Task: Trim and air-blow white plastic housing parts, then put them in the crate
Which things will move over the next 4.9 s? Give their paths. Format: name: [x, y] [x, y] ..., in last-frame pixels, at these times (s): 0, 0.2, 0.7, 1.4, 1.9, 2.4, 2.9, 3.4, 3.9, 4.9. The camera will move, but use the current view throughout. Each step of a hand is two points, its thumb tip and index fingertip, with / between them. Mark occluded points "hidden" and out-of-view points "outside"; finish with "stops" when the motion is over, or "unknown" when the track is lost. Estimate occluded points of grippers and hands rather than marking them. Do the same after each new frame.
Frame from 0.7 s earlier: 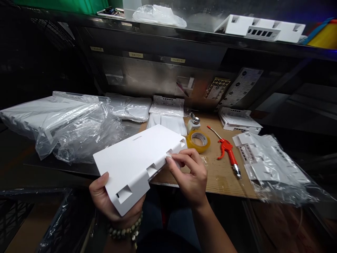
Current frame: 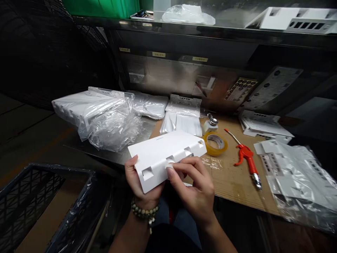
white plastic housing cover: [166, 157] [162, 155] [166, 158] [171, 163] [183, 160] [193, 161] [192, 156] [187, 147] [185, 147] [191, 151]
small white wiping pad: [170, 167] [160, 170] [158, 186] [222, 155] [233, 158] [249, 159] [238, 158] [204, 151] [208, 147] [260, 151]
right hand: [173, 169]/[171, 167] [163, 173]/[161, 172] [166, 186]/[165, 185] [223, 154]/[214, 151] [234, 160]/[222, 157] [257, 156]/[248, 161] [247, 154]/[236, 153] [205, 155]/[205, 151] [206, 152]/[204, 151] [267, 144]/[257, 145]

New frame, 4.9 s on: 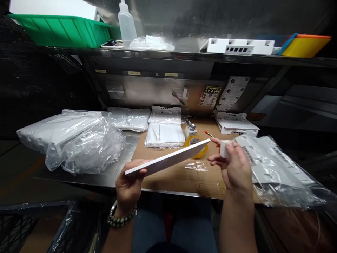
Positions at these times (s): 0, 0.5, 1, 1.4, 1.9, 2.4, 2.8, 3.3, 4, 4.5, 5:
white plastic housing cover: [167, 160] [171, 163] [170, 161] [163, 157] [162, 157] [145, 164] [145, 167] [153, 180] [161, 174] [164, 176] [39, 210]
small white wiping pad: [224, 148] [214, 154] [214, 154] [151, 189] [145, 194] [192, 165] [191, 168] [198, 142] [170, 149] [167, 144] [196, 145]
left hand: [145, 169]/[145, 165] [122, 173]/[145, 168] [139, 150]/[158, 142] [139, 147]/[155, 139] [135, 149]/[152, 139] [109, 159]/[124, 145] [108, 160]/[122, 151] [115, 165]/[120, 153] [151, 163]/[144, 146] [159, 162]/[152, 146] [102, 183]/[106, 167]
right hand: [227, 142]/[223, 144] [217, 149]/[210, 154] [217, 152]/[215, 150] [154, 192]/[151, 185] [152, 193]/[149, 190] [197, 165]/[194, 161] [194, 171]/[191, 167] [202, 144]/[200, 137] [175, 152]/[172, 148] [175, 145]/[170, 141] [200, 142]/[201, 140]

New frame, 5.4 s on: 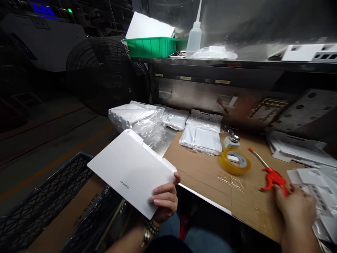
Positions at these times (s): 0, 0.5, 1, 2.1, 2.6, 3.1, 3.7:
white plastic housing cover: [133, 171] [139, 174] [110, 220] hidden hidden [192, 183] [273, 205]
red air blow gun: [276, 180] [247, 203] [204, 238] [180, 231] [215, 215] [274, 180] hidden
left hand: [172, 185]/[170, 170] [170, 185]/[169, 176] [97, 214]/[100, 206] unknown

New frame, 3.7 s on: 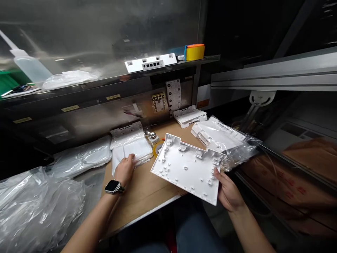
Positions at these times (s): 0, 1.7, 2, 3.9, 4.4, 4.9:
white plastic housing cover: [189, 167] hidden hidden [214, 123] [227, 129] [222, 130]
clear plastic bag: [133, 153] [130, 151] [133, 152] [224, 134] [231, 131] [225, 133]
left hand: [135, 161]/[136, 158] [137, 162]/[133, 161] [129, 159]/[131, 153] unknown

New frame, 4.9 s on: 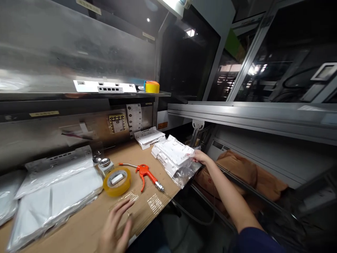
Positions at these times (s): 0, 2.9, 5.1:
white plastic housing cover: [176, 150] [166, 159] [166, 159]
small white wiping pad: [117, 179] [117, 179] [106, 160]
clear plastic bag: [179, 153] [166, 165] [166, 165]
left hand: [131, 219]/[132, 203] outside unknown
right hand: [187, 151]/[187, 152] [111, 221]/[105, 206] [107, 159]/[107, 162]

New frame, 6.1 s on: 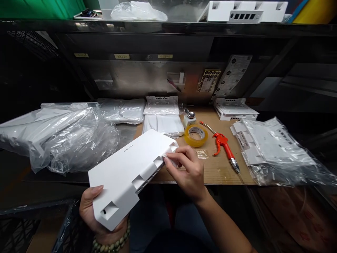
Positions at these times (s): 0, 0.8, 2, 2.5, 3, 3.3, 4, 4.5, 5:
white plastic housing cover: [132, 176] hidden hidden [142, 170] [141, 169] [143, 168] [143, 162] [150, 170] [155, 170]
small white wiping pad: [165, 158] [187, 160] [196, 144] [144, 178] [110, 239] [137, 186] [192, 180] [204, 152] [202, 149]
right hand: [170, 156]/[167, 154] [186, 164]/[185, 162] [195, 148]/[196, 144] [147, 184]/[146, 176] [122, 233]/[119, 224] [143, 189]/[140, 183] [194, 178]/[191, 171] [207, 149]/[205, 148] [203, 148]/[198, 146]

